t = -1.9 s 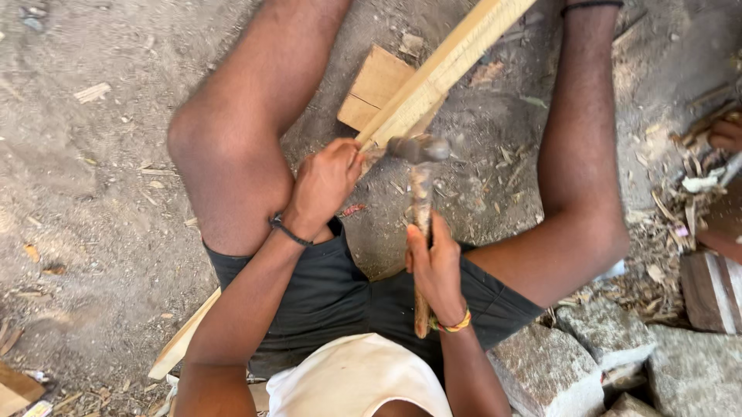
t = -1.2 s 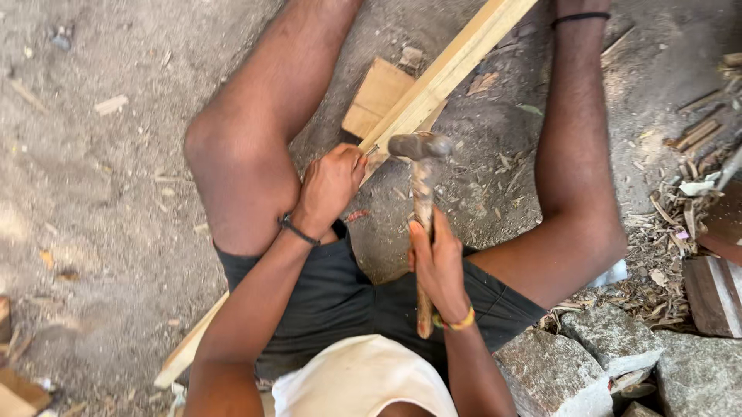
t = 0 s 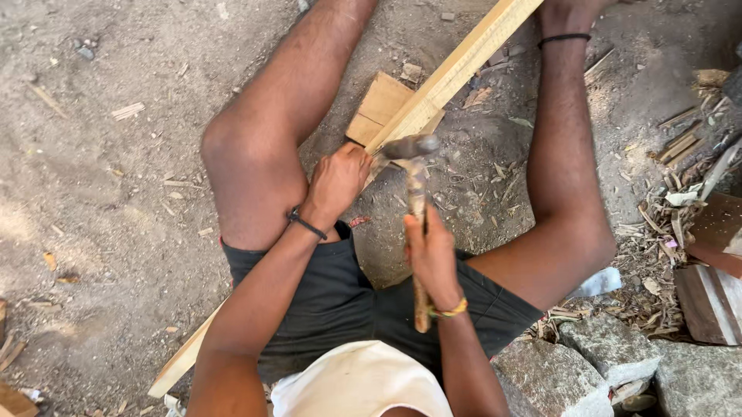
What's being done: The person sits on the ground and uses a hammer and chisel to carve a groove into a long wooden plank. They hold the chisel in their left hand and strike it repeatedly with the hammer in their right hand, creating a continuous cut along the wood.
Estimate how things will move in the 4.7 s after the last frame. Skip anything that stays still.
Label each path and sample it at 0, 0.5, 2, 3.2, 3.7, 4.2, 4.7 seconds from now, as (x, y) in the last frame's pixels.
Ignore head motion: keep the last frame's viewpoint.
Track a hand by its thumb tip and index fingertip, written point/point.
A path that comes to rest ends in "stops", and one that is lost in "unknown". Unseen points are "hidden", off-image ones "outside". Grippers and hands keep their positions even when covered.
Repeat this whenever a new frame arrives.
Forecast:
wooden-handled hammer: (415, 191) (407, 191) (421, 182) (432, 179) (465, 178) (414, 169) (462, 175)
small nail-like metal chisel: (374, 154) hidden hidden (389, 132) stops
left hand: (370, 155)/(359, 162) (369, 156)/(361, 160) (376, 146)/(367, 152) (382, 140)/(369, 148) (382, 135)/(370, 138) stops
right hand: (408, 219)/(409, 221) (397, 213)/(413, 200) (417, 208)/(416, 210) (418, 207)/(426, 202) (445, 210)/(440, 213) (408, 200)/(421, 186) (443, 202)/(443, 202)

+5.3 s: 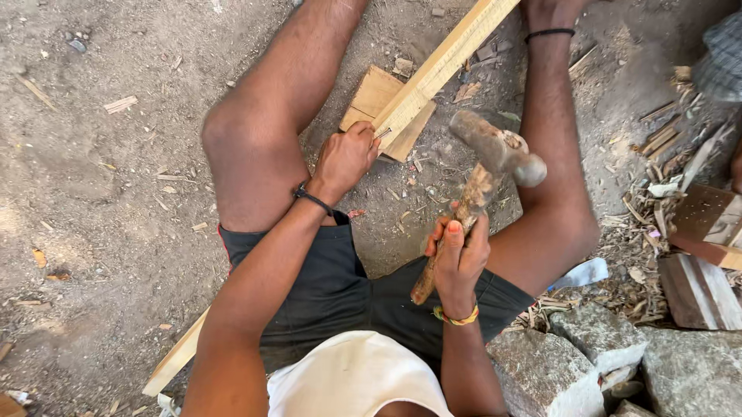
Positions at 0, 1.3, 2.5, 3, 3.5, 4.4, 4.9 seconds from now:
wooden-handled hammer: (478, 191) (439, 182) (401, 180) (408, 183) (465, 179) (413, 180) (470, 189)
small nail-like metal chisel: (384, 133) (382, 137) hidden (371, 144) (370, 145) (374, 146) (369, 153)
left hand: (379, 141)/(369, 140) (378, 144)/(368, 143) (371, 152)/(363, 150) (366, 152)/(360, 151) (367, 153)/(358, 154) (369, 152)/(361, 152) (364, 159)/(354, 162)
right hand: (454, 222)/(452, 210) (427, 203)/(424, 208) (398, 207)/(406, 202) (400, 208)/(412, 208) (447, 213)/(443, 215) (403, 205)/(414, 205) (449, 226)/(446, 217)

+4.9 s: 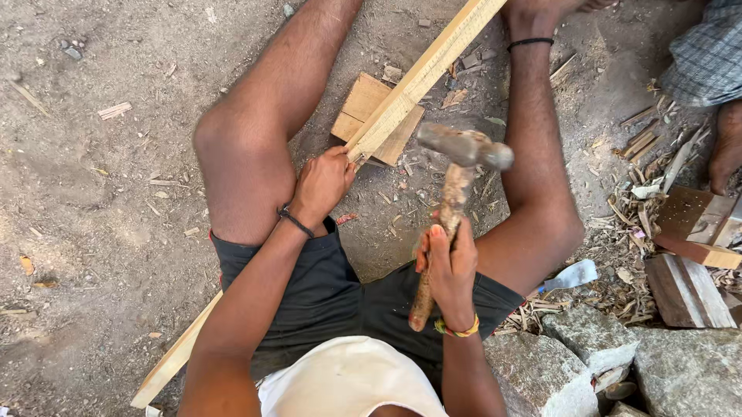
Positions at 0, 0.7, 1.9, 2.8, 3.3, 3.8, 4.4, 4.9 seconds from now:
wooden-handled hammer: (456, 191) (450, 192) (415, 191) (462, 192) (420, 190) (397, 190) (454, 186) (464, 191)
right hand: (437, 228)/(434, 220) (431, 225)/(429, 226) (407, 218)/(408, 221) (441, 224)/(439, 218) (410, 213)/(410, 218) (389, 210)/(401, 209) (431, 217)/(431, 216) (444, 223)/(438, 218)

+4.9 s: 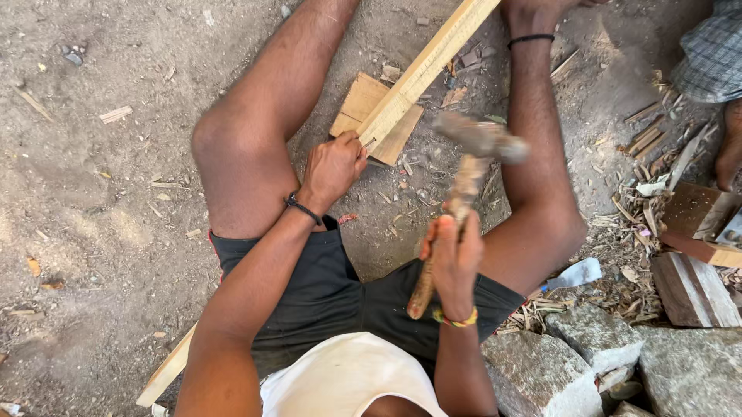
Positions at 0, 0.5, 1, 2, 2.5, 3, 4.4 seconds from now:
wooden-handled hammer: (465, 185) (406, 187) (461, 193) (408, 188) (420, 188) (508, 185) (493, 203)
small nail-like metal chisel: (369, 144) (370, 144) (370, 145) (373, 146) (375, 147) (379, 144) (384, 138)
left hand: (364, 154)/(353, 156) (366, 160)/(359, 157) (362, 159)/(355, 156) (367, 163)/(358, 160) (368, 161)/(360, 159) (373, 153)/(363, 151) (376, 146)/(366, 146)
right hand: (445, 217)/(440, 212) (401, 208)/(407, 210) (436, 221)/(436, 215) (405, 217)/(406, 221) (411, 213)/(416, 214) (484, 219)/(476, 204) (471, 223)/(466, 206)

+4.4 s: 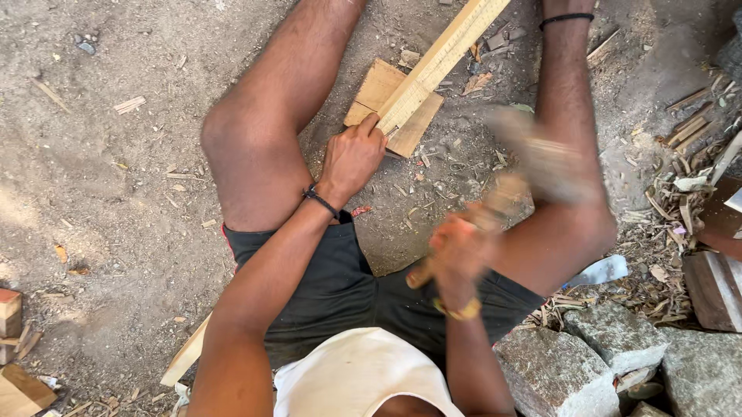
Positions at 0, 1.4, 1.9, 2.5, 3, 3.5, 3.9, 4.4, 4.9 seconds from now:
wooden-handled hammer: (504, 199) (432, 173) (625, 297) (435, 176) (571, 201) (425, 177) (541, 212) (420, 176) (587, 232)
small nail-like metal chisel: (391, 131) (385, 135) (384, 138) (379, 135) (374, 132) stops
left hand: (382, 139)/(372, 139) (380, 143)/(371, 143) (378, 153)/(368, 149) (374, 147)/(366, 147) (371, 144)/(362, 144) (370, 144)/(362, 149) (372, 146)/(364, 145) (369, 153)/(359, 153) (369, 156)/(362, 151)
right hand: (480, 220)/(476, 202) (429, 200)/(427, 207) (540, 305)/(532, 256) (424, 197)/(422, 204) (513, 248)/(506, 219) (419, 206)/(417, 210) (499, 250)/(487, 227) (419, 202)/(420, 213) (527, 269)/(507, 238)

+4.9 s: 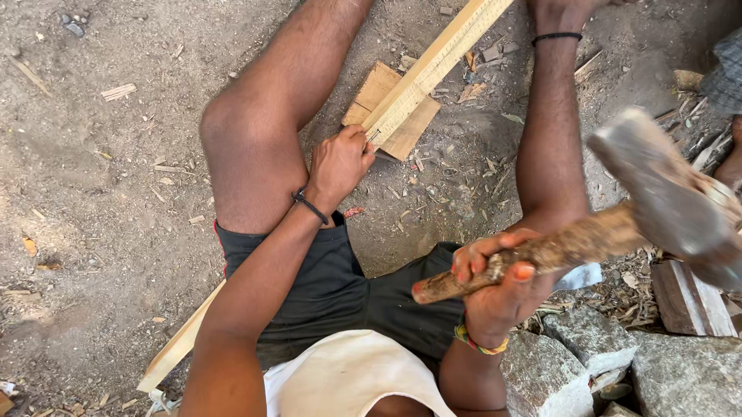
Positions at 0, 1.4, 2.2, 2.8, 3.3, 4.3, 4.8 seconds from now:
wooden-handled hammer: (603, 235) (405, 176) (390, 158) stops
long pale wooden plank: (386, 119) (390, 112) (396, 113) (373, 129) (373, 129) (353, 127) (341, 143)
small nail-like metal chisel: (374, 134) hidden hidden (404, 175) (420, 181) (401, 174) (405, 171)
left hand: (369, 153)/(363, 148) (368, 142)/(360, 144) (385, 143)/(377, 136) (406, 193)/(399, 186) (249, 222)/(214, 207) (260, 261)/(252, 242) (257, 271)/(248, 254)
right hand: (527, 271)/(507, 240) (404, 197)/(418, 199) (436, 179)/(458, 170) (407, 162)/(398, 163) (406, 179)/(413, 191) (396, 177)/(401, 183) (403, 175)/(405, 177)

